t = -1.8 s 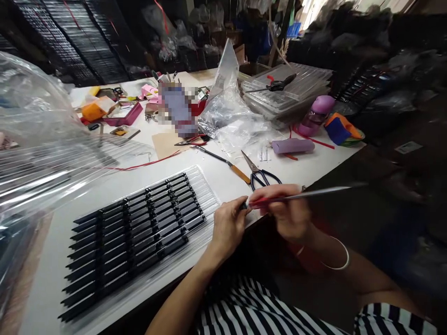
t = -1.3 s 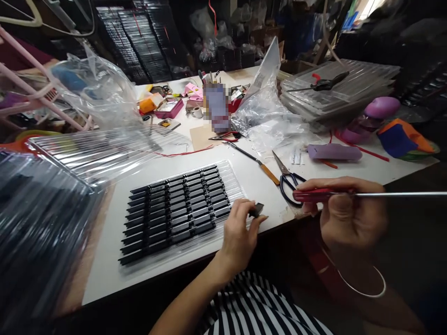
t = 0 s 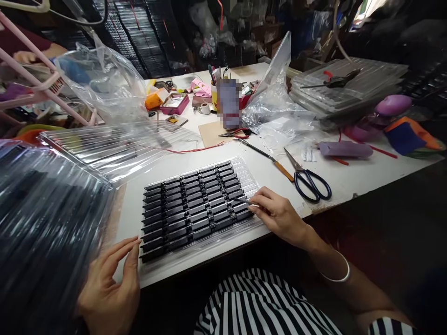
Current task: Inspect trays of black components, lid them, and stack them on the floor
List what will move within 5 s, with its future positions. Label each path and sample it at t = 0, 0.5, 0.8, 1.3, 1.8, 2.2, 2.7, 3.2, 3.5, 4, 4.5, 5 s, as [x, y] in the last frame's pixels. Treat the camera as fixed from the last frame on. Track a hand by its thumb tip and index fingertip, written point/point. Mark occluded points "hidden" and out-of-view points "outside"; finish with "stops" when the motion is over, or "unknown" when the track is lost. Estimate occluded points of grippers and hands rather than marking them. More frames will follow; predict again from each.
red-handled screwdriver: [250, 203] [263, 181] [258, 172] [262, 174] [276, 171] [173, 301] [187, 289] [179, 312] [212, 233] [170, 288] [221, 238] [224, 237]
small black component: hidden [178, 212] [178, 212] [178, 212] [126, 228] [164, 291] [174, 290] [183, 296] [177, 282] [174, 283] [150, 242] [165, 217]
left hand: [140, 248]/[141, 239] [135, 242]/[137, 232] [132, 244]/[137, 232] [152, 224]/[160, 219] [117, 242]/[114, 232] [157, 293]/[164, 270] [164, 293]/[179, 286] [174, 296]/[190, 284] [180, 289]/[176, 265] [182, 276]/[183, 260] [146, 251]/[143, 248] [127, 224]/[136, 216]
right hand: [252, 206]/[248, 207] [257, 188]/[256, 182] [262, 178]/[258, 169] [264, 178]/[261, 171] [265, 190]/[271, 178] [178, 291]/[154, 294] [182, 297]/[180, 300] [190, 299]/[187, 307] [202, 251]/[193, 248] [160, 314]/[152, 321] [212, 249]/[205, 247] [215, 247]/[207, 244]

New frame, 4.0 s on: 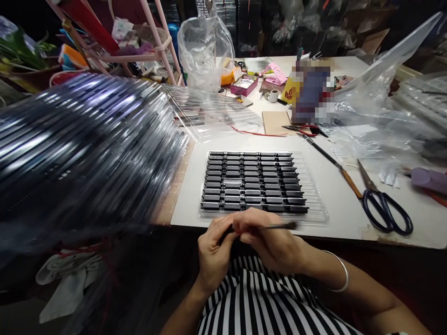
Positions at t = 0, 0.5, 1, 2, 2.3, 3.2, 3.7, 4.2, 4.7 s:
red-handled screwdriver: [262, 226] [303, 209] [292, 213] [246, 216] [228, 229] [246, 232] [242, 244] [295, 207] [319, 249]
small black component: [228, 231] [221, 190] [232, 177] [232, 177] hidden hidden hidden hidden hidden
small black component: hidden hidden [211, 197] [215, 204] [212, 212] [228, 230] [231, 236] [236, 225] [239, 224]
left hand: [236, 229]/[240, 217] [216, 196]/[216, 192] [203, 170]/[208, 168] [200, 208]/[206, 202] [207, 212]/[210, 198] [222, 226]/[234, 225] [225, 232]/[239, 232] [239, 232]/[245, 217] [245, 226]/[249, 220]
right hand: [253, 240]/[245, 242] [288, 216]/[284, 211] [279, 218]/[272, 212] [242, 227]/[232, 215] [227, 235]/[219, 225] [240, 233]/[236, 234] [242, 240]/[244, 245] [276, 215]/[269, 207] [286, 249]/[273, 240]

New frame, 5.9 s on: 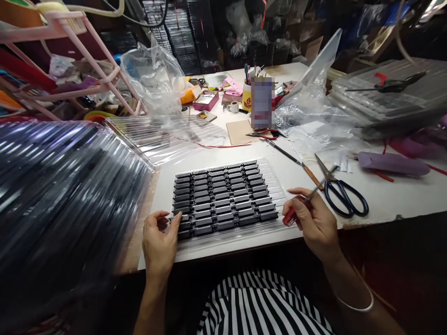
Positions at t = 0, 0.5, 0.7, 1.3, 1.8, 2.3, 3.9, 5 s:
red-handled screwdriver: [305, 201] [312, 176] [312, 180] stops
clear tray of black components: [225, 201] [225, 201] [225, 201] [225, 201] [225, 201] [229, 202] [222, 215] [228, 203]
clear ribbed plastic lid: [161, 138] [161, 138] [161, 138] [189, 138] [231, 195] [230, 195] [222, 210] [230, 200]
left hand: [180, 213]/[169, 214] [169, 207]/[162, 206] [142, 175]/[146, 172] [151, 187]/[140, 165] [168, 219]/[169, 209] [176, 208]/[176, 194] unknown
right hand: [295, 201]/[289, 192] [308, 181]/[313, 166] [296, 187]/[292, 177] [316, 180]/[311, 168] [288, 193]/[284, 180] [277, 179]/[275, 168] [309, 197]/[293, 187] [276, 185]/[274, 174]

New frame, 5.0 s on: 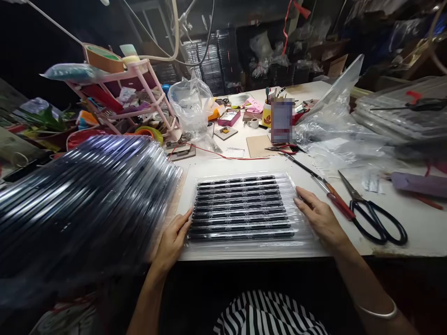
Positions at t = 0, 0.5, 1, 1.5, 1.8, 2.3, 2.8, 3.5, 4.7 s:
clear ribbed plastic lid: [248, 208] [251, 198] [304, 157] [306, 153] [304, 155] [291, 161] [279, 160] [251, 145] [248, 209]
left hand: [191, 221]/[193, 207] [183, 220]/[188, 207] [190, 221]/[188, 210] [196, 212]/[195, 202] [215, 201]/[218, 197] [235, 193]/[236, 196] [209, 162]/[221, 167] [179, 186]/[183, 183] [188, 217]/[188, 212]
right hand: [295, 198]/[293, 188] [311, 193]/[305, 173] [344, 200]/[334, 189] [347, 201]/[334, 189] [345, 204]/[333, 191] [342, 201]/[331, 192] [347, 185]/[338, 174] [323, 192]/[313, 169] [310, 202]/[306, 186]

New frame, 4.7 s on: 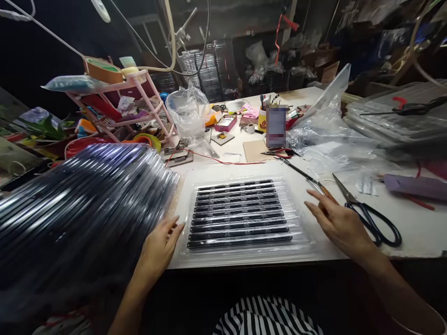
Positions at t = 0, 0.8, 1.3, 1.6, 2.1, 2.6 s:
clear tray of black components: [242, 217] [237, 216] [251, 255] [248, 242] [241, 221] [242, 220]
clear ribbed plastic lid: [244, 213] [238, 214] [251, 252] [248, 238] [241, 217] [242, 216]
left hand: [185, 223]/[185, 218] [193, 224]/[198, 205] [180, 270]/[189, 249] [175, 242]/[182, 222] [194, 200]/[191, 208] [226, 220]/[222, 194]
right hand: [304, 205]/[301, 189] [271, 209]/[266, 194] [326, 266]/[314, 240] [327, 231]/[315, 215] [278, 187]/[284, 192] [246, 207]/[242, 188]

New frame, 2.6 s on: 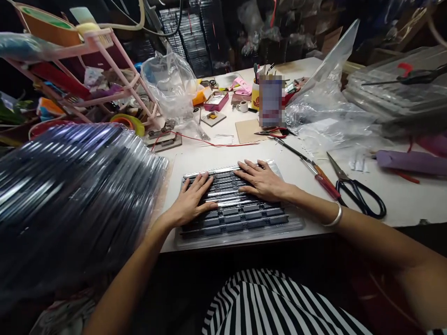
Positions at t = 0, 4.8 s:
clear tray of black components: [234, 203] [366, 268]
clear ribbed plastic lid: [234, 199] [367, 266]
right hand: [238, 189]/[233, 171] [437, 257]/outside

